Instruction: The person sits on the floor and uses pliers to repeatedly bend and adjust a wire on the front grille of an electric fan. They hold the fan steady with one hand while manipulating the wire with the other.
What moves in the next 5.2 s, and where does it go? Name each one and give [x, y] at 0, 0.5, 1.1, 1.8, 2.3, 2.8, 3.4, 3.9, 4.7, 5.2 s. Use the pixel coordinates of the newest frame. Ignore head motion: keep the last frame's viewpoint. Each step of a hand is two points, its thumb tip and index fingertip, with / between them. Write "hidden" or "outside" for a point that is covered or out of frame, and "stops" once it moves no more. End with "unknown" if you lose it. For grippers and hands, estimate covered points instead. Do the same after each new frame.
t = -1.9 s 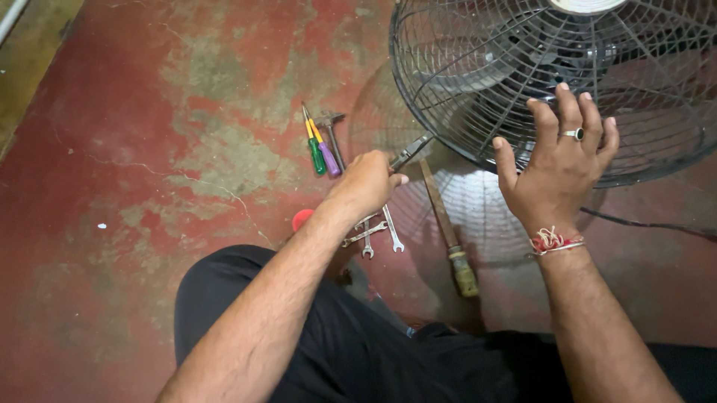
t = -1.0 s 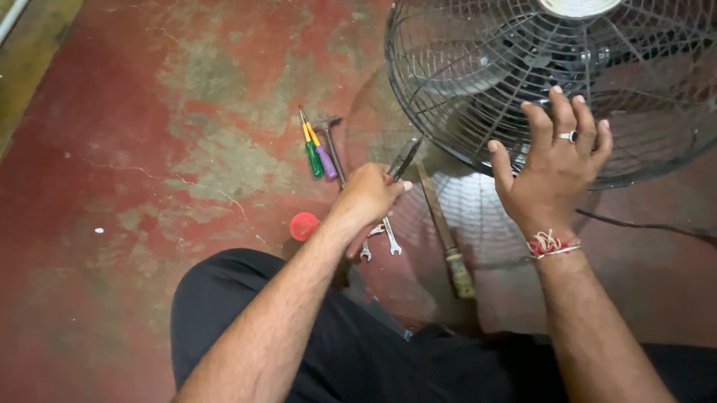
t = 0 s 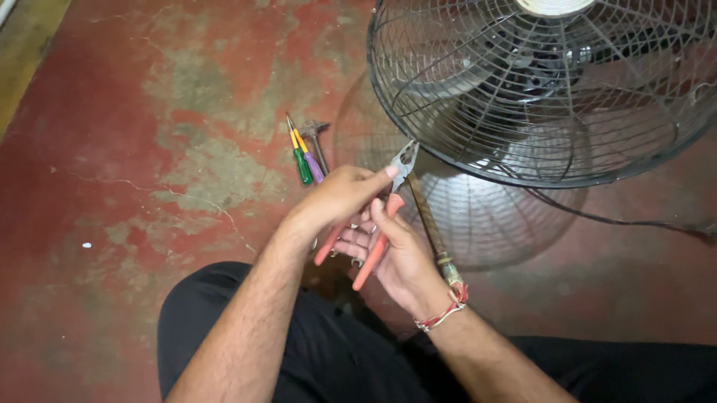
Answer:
red-handled pliers: [383, 196] [376, 194] [379, 196] [385, 197] [385, 196] [391, 192] [399, 198] [398, 198] [391, 197] [369, 191]
left hand: [395, 173]/[383, 203] [374, 167]/[358, 179] [375, 183]/[363, 187] [376, 185]/[365, 185] [375, 186]/[366, 191] [378, 184]/[371, 191] [400, 177]/[389, 198] [397, 186]/[384, 203] [404, 193]/[401, 210] [388, 198]/[372, 193]
right hand: [379, 200]/[356, 204] [372, 189]/[349, 195] [377, 192]/[360, 198] [385, 200]/[366, 205] [384, 199]/[360, 200] [386, 187]/[369, 196] [420, 186]/[397, 208] [411, 191]/[391, 210] [382, 242]/[398, 258] [470, 125]/[482, 79]

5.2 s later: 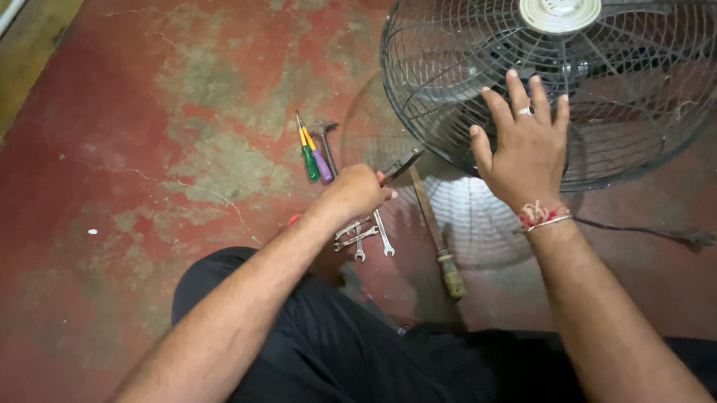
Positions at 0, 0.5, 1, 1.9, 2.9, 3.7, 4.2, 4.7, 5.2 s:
red-handled pliers: [374, 187] [364, 183] [370, 195] [387, 195] [380, 187] [384, 196] stops
left hand: [392, 194]/[377, 190] [365, 177]/[355, 173] [386, 198]/[381, 200] [397, 187]/[410, 212] [388, 185]/[375, 189] [397, 197]/[392, 206] [398, 187]/[407, 214] [396, 187]/[398, 206] [395, 209]/[400, 207]

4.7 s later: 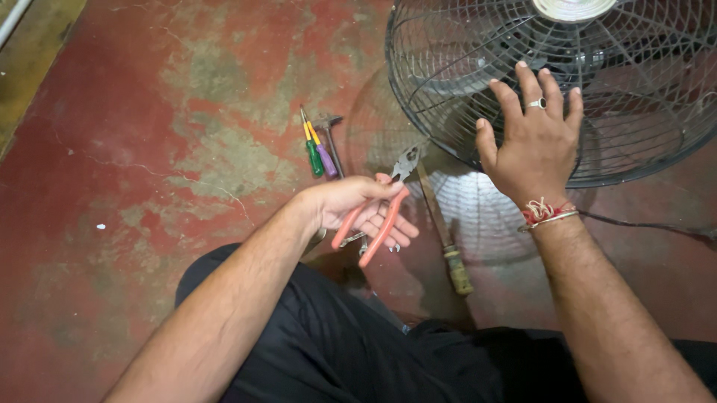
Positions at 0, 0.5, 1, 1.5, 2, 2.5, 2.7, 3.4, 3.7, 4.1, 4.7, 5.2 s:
red-handled pliers: [388, 190] [391, 193] [401, 194] [416, 199] [412, 193] [398, 189] [393, 189] [385, 188] [386, 192] [391, 193] [395, 194] [396, 188]
left hand: [398, 184]/[401, 204] [398, 207]/[403, 205] [383, 225]/[398, 208] [404, 223]/[432, 199] [403, 216]/[429, 194] [386, 206]/[405, 194] [399, 192]/[404, 194] [398, 192]/[397, 205] [408, 198]/[398, 209] [402, 204]/[394, 202] [414, 196]/[401, 206] [411, 174]/[403, 200]
right hand: [482, 121]/[497, 87] [481, 122]/[497, 88] [485, 122]/[501, 87] [492, 123]/[508, 87] [493, 123]/[510, 87] [492, 123]/[509, 87] [491, 122]/[507, 86] [486, 123]/[502, 88] [489, 123]/[502, 87] [487, 126]/[504, 91] [487, 124]/[506, 88] [395, 211]/[405, 205]

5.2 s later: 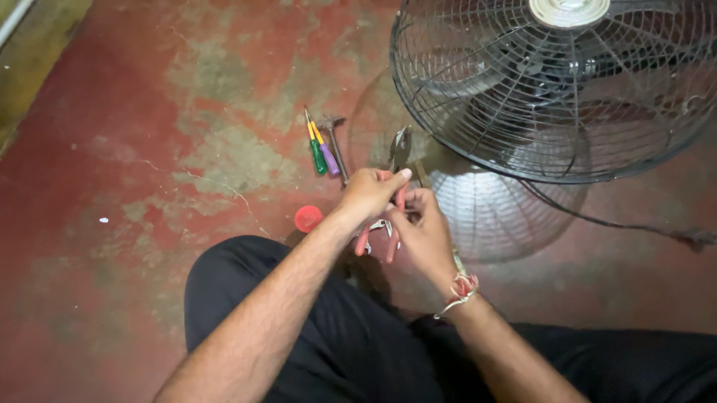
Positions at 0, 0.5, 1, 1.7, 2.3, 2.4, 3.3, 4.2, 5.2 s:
red-handled pliers: [392, 186] [402, 197] [401, 194] [406, 197] [406, 195] [407, 196] [413, 199] [416, 196] [406, 204]
left hand: [406, 173]/[398, 197] [405, 185]/[396, 187] [398, 173]/[387, 182] [399, 175]/[387, 178] [393, 161]/[390, 135] [387, 148]/[405, 107] [392, 142]/[424, 102] stops
right hand: [391, 208]/[401, 202] [403, 198]/[389, 191] [400, 190]/[386, 190] [396, 199]/[387, 207] [397, 195]/[389, 200] [397, 193]/[389, 196] [428, 191]/[410, 211] [399, 199]/[395, 207] [405, 204]/[386, 209]

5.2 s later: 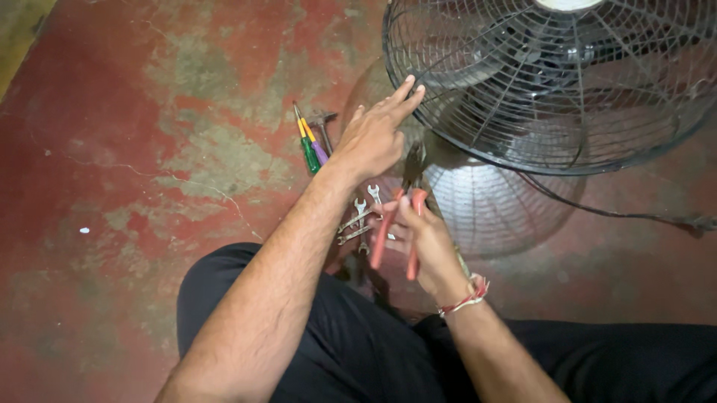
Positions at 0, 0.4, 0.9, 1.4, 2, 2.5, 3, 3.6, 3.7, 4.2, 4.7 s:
red-handled pliers: [408, 199] [422, 194] [416, 192] [418, 195] [418, 188] [419, 189] [409, 191] [415, 195] [418, 196] [413, 192] [419, 193]
right hand: [407, 199]/[387, 204] [403, 206]/[409, 198] [396, 212]/[413, 196] [396, 214]/[413, 188] [394, 202]/[421, 194] [399, 204]/[419, 211] [416, 194]/[395, 188] [412, 201]/[398, 203] [411, 203]/[398, 204] [409, 197]/[397, 191] [441, 195]/[421, 212]

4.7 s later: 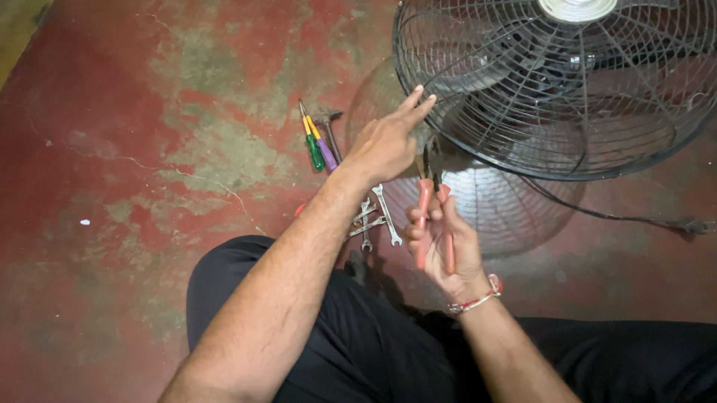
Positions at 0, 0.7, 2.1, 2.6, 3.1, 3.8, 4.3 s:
red-handled pliers: [434, 191] [435, 198] [454, 190] [438, 190] [438, 190] [427, 198] [424, 194]
left hand: [403, 142]/[430, 97] [437, 139]/[436, 122] [413, 132]/[429, 107] [410, 135]/[428, 103] [404, 134]/[430, 106] [410, 132]/[427, 112] [405, 136]/[426, 108]
right hand: [455, 194]/[436, 211] [429, 209]/[420, 207] [440, 205]/[445, 211] [430, 191]/[418, 199] [431, 193]/[424, 206] [451, 199]/[435, 214] [422, 203]/[404, 206]

